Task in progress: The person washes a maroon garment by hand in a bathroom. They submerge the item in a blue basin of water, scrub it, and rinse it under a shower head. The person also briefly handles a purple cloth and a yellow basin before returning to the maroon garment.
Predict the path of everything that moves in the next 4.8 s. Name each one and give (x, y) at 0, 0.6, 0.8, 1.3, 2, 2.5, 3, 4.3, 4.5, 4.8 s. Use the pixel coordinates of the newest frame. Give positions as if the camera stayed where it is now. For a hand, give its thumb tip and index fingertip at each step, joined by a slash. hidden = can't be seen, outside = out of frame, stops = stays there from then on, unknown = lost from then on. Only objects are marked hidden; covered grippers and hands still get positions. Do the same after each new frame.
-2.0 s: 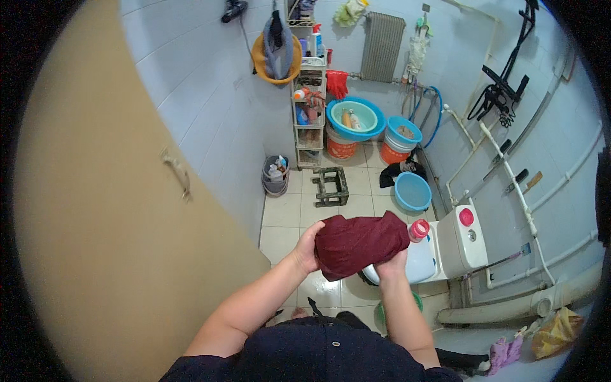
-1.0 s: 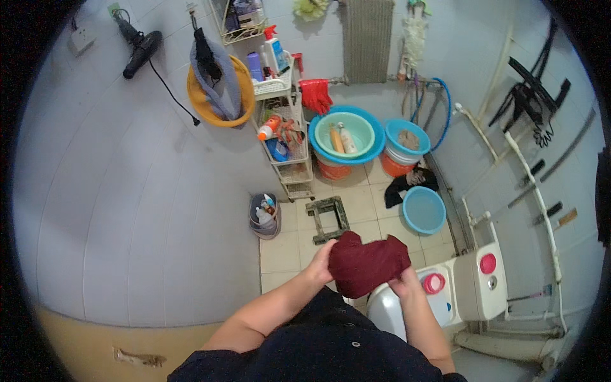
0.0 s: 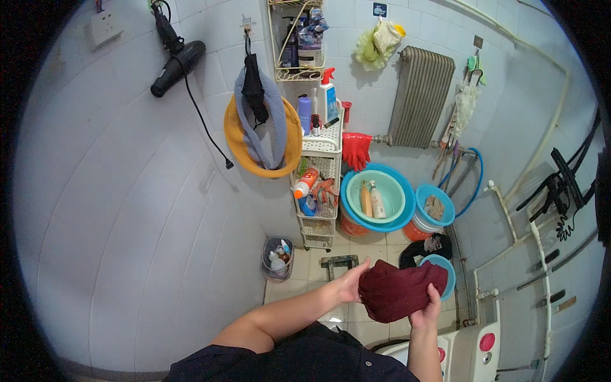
maroon garment: (399, 290) (419, 298) (426, 300) (434, 310) (407, 315) (417, 331) (427, 332) outside hidden hidden
left hand: (371, 259)/(385, 274) (410, 277)/(420, 276) (419, 275)/(425, 276) (435, 293)/(435, 292) (411, 290)/(419, 286) (435, 301)/(445, 297) (417, 286)/(421, 290) outside outside unknown
right hand: (431, 285)/(424, 271) (453, 282)/(439, 273) (460, 287)/(445, 276) (465, 300)/(452, 289) (434, 327)/(432, 316) (431, 374)/(428, 357) (444, 359)/(451, 348) unknown

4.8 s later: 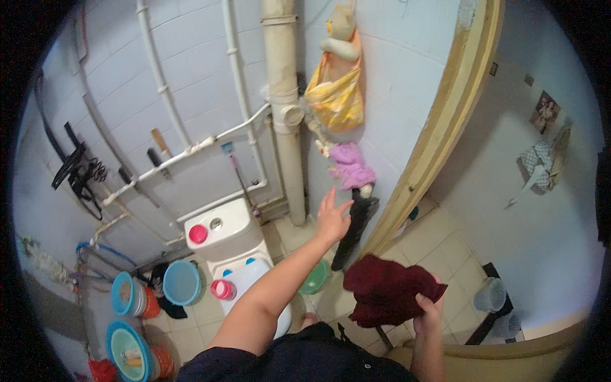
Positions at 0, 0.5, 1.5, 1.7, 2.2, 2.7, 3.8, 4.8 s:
maroon garment: (391, 290) (402, 292) (395, 304) (356, 322) (277, 361) (204, 381) (165, 340) (192, 339)
purple cloth: (351, 166) (354, 165) (341, 239) (309, 280) (200, 346) outside outside (205, 370)
left hand: (348, 217)/(350, 200) (350, 182)/(350, 177) (331, 199)/(337, 185) (297, 252)/(311, 222) (173, 347)/(160, 314) outside/(169, 381) outside (210, 366)/(209, 370)
right hand: (418, 296)/(424, 272) (422, 294)/(430, 273) (396, 312)/(402, 267) (365, 330)/(346, 294) (282, 360)/(250, 338) (199, 372)/(185, 352) (161, 333)/(157, 323) (186, 336)/(188, 324)

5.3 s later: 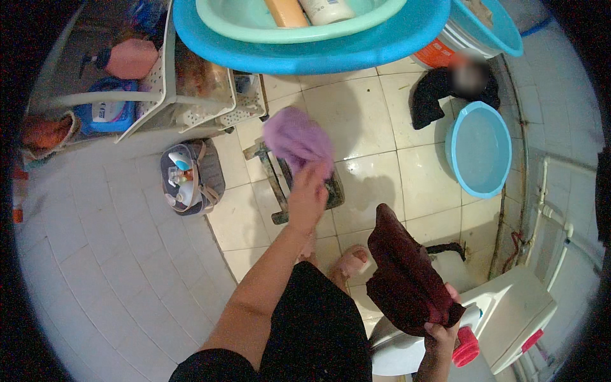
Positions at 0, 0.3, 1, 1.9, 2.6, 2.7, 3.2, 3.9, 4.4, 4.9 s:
purple cloth: (299, 141) (324, 159) (321, 161) (311, 167) stops
left hand: (319, 186)/(317, 160) (332, 203)/(333, 184) (308, 168)/(301, 154) (160, 319)/(150, 298) unknown
right hand: (426, 329)/(446, 283) (428, 311)/(446, 272) (428, 309)/(447, 269) unknown

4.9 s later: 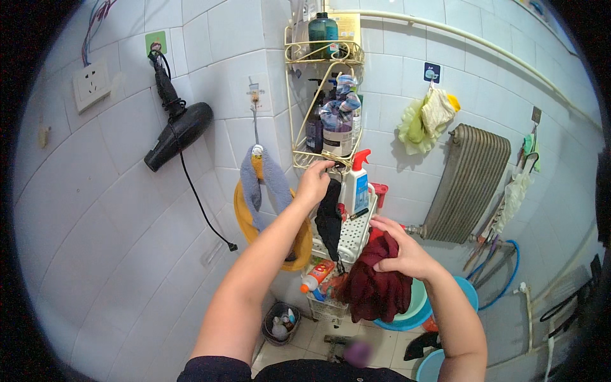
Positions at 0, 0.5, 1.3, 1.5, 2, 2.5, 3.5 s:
maroon garment: (377, 282) (350, 252) (363, 295) (369, 304) (371, 316) (358, 321) (319, 284)
black face mask: (328, 218) (325, 216) (316, 227) stops
yellow and grey-blue fabric seat covers: (270, 212) (270, 212) (274, 214) (270, 211) (263, 195) (283, 173) (284, 187)
left hand: (325, 173)/(331, 162) (327, 177)/(331, 164) (269, 167)/(250, 148) (259, 162)/(251, 156) (241, 130)/(236, 120) (248, 96)/(247, 88) (233, 125)/(234, 118)
right hand: (378, 270)/(372, 222) (345, 231)/(343, 191) (380, 285)/(376, 235) (389, 292)/(387, 243) (389, 306)/(387, 256) (360, 312)/(352, 261) (329, 259)/(342, 198)

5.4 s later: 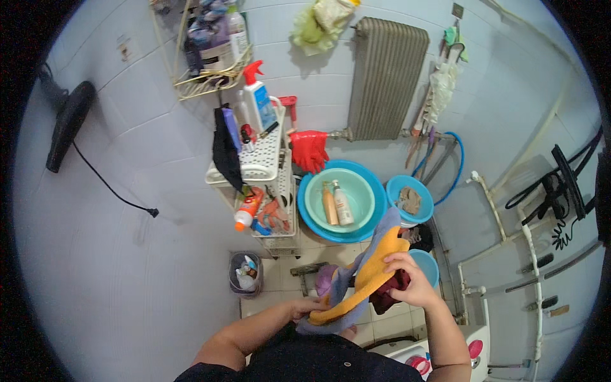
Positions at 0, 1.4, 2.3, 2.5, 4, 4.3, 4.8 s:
maroon garment: (389, 291) (383, 305) (378, 312) (378, 310) (438, 282) (428, 271) (408, 279)
yellow and grey-blue fabric seat covers: (358, 277) (319, 282) (312, 286) (312, 287) (314, 281) stops
left hand: (328, 300)/(333, 300) (309, 308)/(309, 306) (298, 309)/(297, 310) (298, 311)/(289, 308) (431, 297)/(436, 275) (424, 287)/(427, 266) (400, 292)/(402, 268)
right hand: (392, 288)/(389, 271) (398, 317)/(406, 300) (389, 326)/(399, 309) (388, 324)/(398, 307) (432, 291)/(444, 274) (427, 288)/(440, 257) (415, 284)/(424, 276)

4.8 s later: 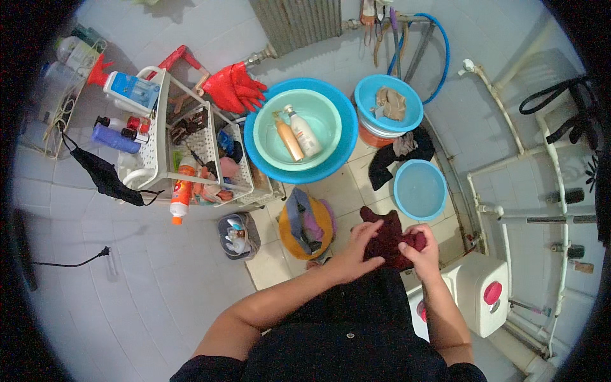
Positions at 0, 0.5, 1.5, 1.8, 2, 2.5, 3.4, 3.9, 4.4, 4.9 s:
maroon garment: (390, 241) (429, 244) (465, 228) (460, 211) (461, 208) (467, 236) (452, 212) (431, 203) (432, 199) (431, 197)
left hand: (380, 260)/(379, 225) (328, 280)/(321, 269) (377, 273)/(398, 274) (385, 244)/(391, 246) (374, 227)/(375, 222) (391, 212)/(395, 210) (339, 249)/(335, 248) (406, 197)/(407, 191) (423, 206)/(434, 196) (424, 203)/(431, 194)
right hand: (400, 246)/(412, 233) (441, 245)/(451, 238) (472, 234)/(480, 233) (474, 223)/(481, 224) (476, 221)/(481, 223) (476, 245)/(480, 247) (455, 221)/(460, 223) (432, 209)/(437, 212) (436, 197)/(440, 198) (437, 192)/(440, 193)

